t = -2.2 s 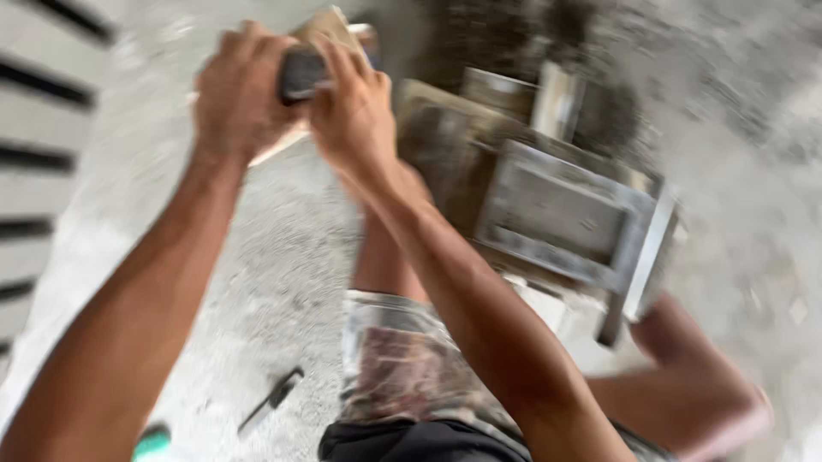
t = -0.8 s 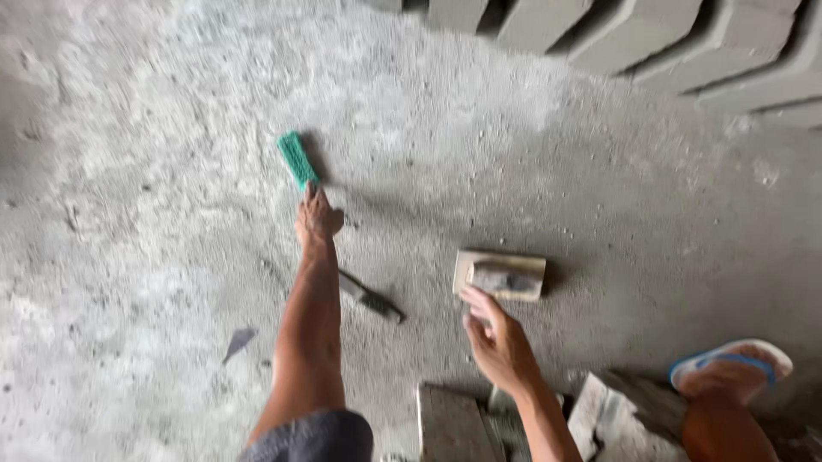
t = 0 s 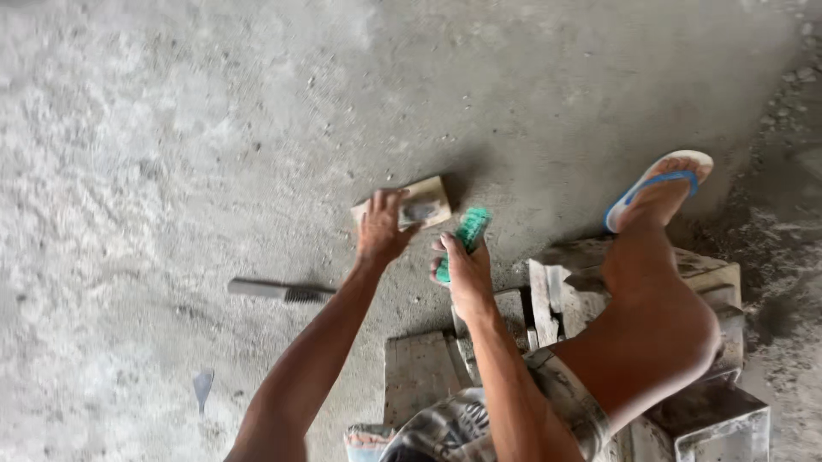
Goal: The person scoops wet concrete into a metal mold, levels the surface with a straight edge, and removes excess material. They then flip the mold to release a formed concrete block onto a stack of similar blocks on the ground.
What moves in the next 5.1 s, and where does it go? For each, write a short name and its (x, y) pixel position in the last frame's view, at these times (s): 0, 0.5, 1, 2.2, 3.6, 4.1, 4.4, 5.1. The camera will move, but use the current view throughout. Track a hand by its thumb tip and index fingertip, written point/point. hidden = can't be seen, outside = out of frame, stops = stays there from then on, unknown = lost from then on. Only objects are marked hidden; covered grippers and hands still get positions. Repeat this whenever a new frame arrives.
wooden float with handle: (405, 208) outside outside outside outside outside (439, 240) (608, 345)
green scrub brush: (465, 241) outside outside outside outside outside (487, 259) hidden
left hand: (414, 229)/(405, 202) (770, 159)/(720, 112) outside outside outside (721, 249)/(690, 218) (439, 216)/(416, 180) outside
right hand: (446, 236)/(451, 235) outside outside outside outside (783, 287)/(740, 254) (470, 240)/(472, 237) outside

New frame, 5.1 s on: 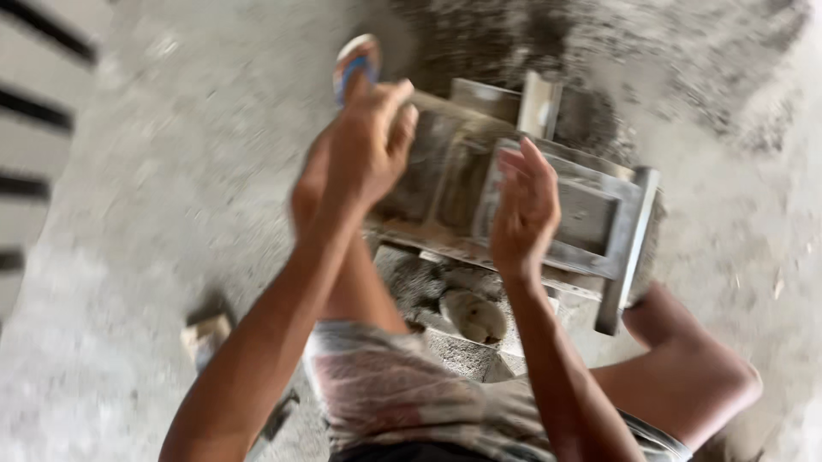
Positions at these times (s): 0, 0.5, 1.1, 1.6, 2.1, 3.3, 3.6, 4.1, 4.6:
rectangular steel trowel: hidden hidden (694, 429) (633, 423) (700, 443) (701, 275) (760, 209) (590, 228) (657, 213)
left hand: (411, 122)/(408, 96) (609, 244)/(597, 193) (800, 437)/(772, 413) (809, 450)/(772, 429) outside/(794, 402) (569, 191)/(578, 166) (515, 147)/(525, 121) (549, 179)/(555, 151) (551, 178)/(557, 152)
right hand: (519, 182)/(528, 149) (684, 258)/(656, 219) (694, 436)/(708, 452) (633, 432)/(620, 438) (688, 447)/(685, 452) (671, 282)/(692, 278) (728, 227)/(748, 222) (598, 238)/(632, 222) (665, 233)/(686, 217)

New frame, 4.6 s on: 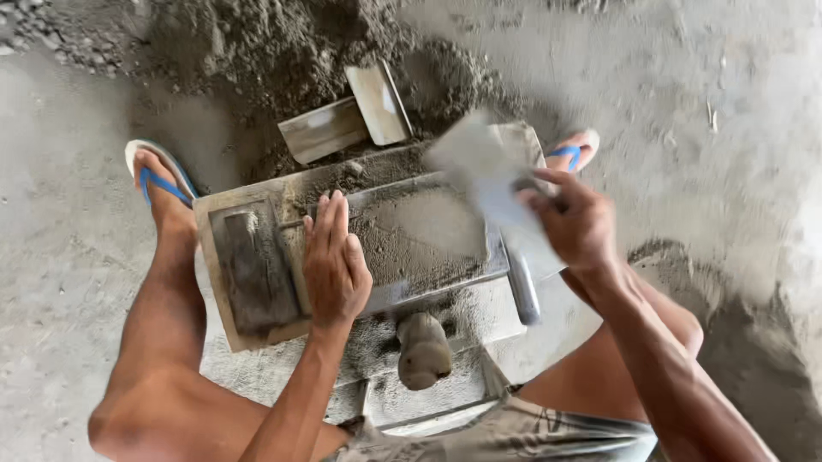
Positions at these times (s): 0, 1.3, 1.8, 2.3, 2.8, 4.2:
rectangular steel trowel: (495, 186) (380, 248) (495, 202) (508, 186) (454, 244) (456, 230)
left hand: (351, 237)/(347, 199) (289, 249)/(285, 207) (356, 237)/(348, 199) (356, 237)/(349, 199) (254, 288)/(249, 238) (359, 240)/(348, 204)
right hand: (511, 205)/(525, 172) (389, 267)/(412, 228) (507, 220)/(525, 187) (526, 200)/(532, 184) (462, 262)/(468, 257) (485, 242)/(503, 244)

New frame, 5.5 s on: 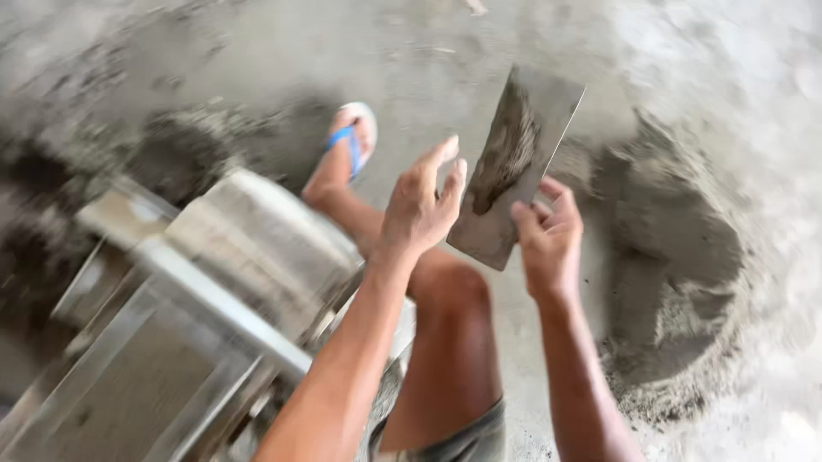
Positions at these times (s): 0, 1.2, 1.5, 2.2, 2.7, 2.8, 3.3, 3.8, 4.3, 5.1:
rectangular steel trowel: (516, 167) (525, 207) stops
dark metal press plate: outside outside outside (159, 402) (162, 395) (164, 396) (167, 398) (140, 415) stops
steel pipe: (225, 308) (225, 308) (225, 308) (235, 329) (228, 328) (231, 332) (244, 367) outside outside outside
left hand: (463, 172)/(456, 147) outside outside (139, 459)/(92, 437) (175, 426)/(133, 408) (175, 424)/(133, 405) (180, 414)/(132, 374) outside/(65, 443) outside/(64, 455) outside
right hand: (518, 214)/(530, 189) outside outside (263, 326)/(282, 310) (256, 324)/(266, 305) (254, 323)/(263, 302) (232, 351)/(251, 322) outside outside outside

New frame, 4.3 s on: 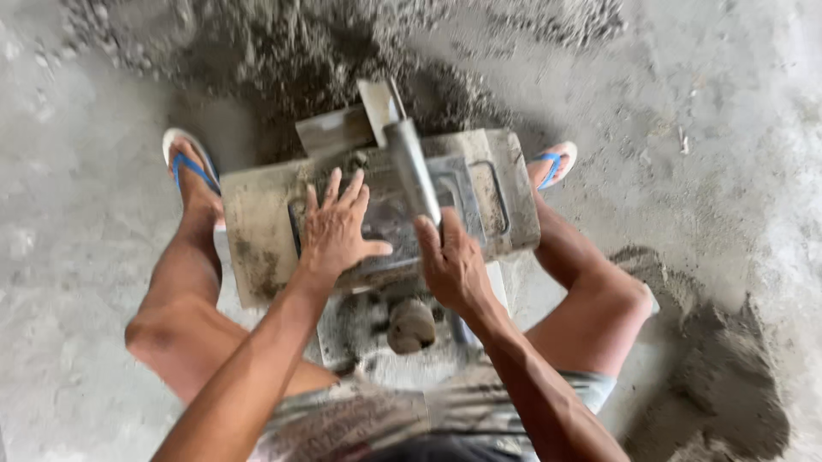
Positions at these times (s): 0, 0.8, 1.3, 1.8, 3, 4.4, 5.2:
metal mold frame with handles: (392, 218) (392, 218) (392, 218) (392, 218) (392, 218) (385, 176) (420, 312)
dark metal press plate: (392, 218) (392, 218) (392, 218) (392, 218) (392, 218) (385, 176) (428, 356)
steel pipe: (432, 231) (433, 235) (435, 246) (450, 248) (526, 216) (512, 196) (512, 196)
left hand: (392, 264)/(366, 203) (392, 265)/(366, 203) (386, 267)/(362, 210) (386, 262)/(364, 206) (296, 204)/(296, 226) (295, 132)/(298, 160) (336, 325)/(341, 341)
right hand: (423, 228)/(423, 247) (422, 219)/(421, 247) (415, 232)/(417, 255) (440, 232)/(436, 259) (521, 189)/(522, 215) (476, 148)/(467, 155) (511, 295)/(498, 305)

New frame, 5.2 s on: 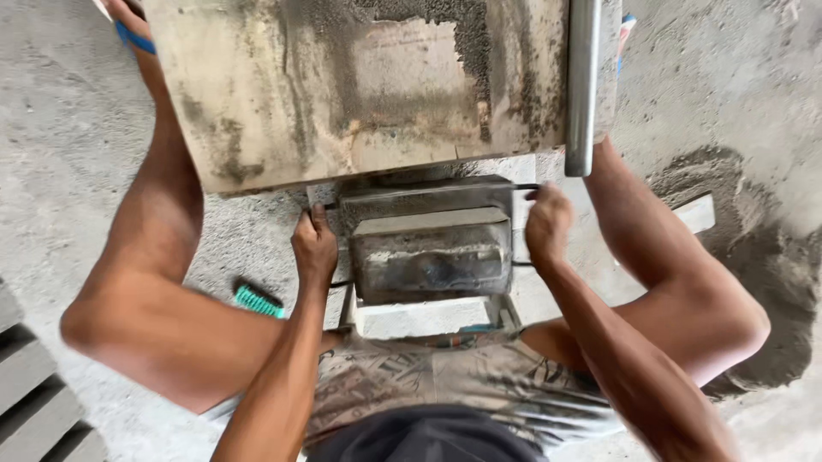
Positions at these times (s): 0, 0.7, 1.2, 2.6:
dark metal press plate: (430, 263) (446, 266) (446, 276) (227, 108)
left hand: (319, 219)/(328, 236) (398, 244)/(390, 242) (464, 311)/(454, 258) (324, 216)/(358, 223)
right hand: (547, 201)/(526, 210) (575, 255)/(560, 221) (530, 318)/(542, 265) (571, 216)/(536, 211)

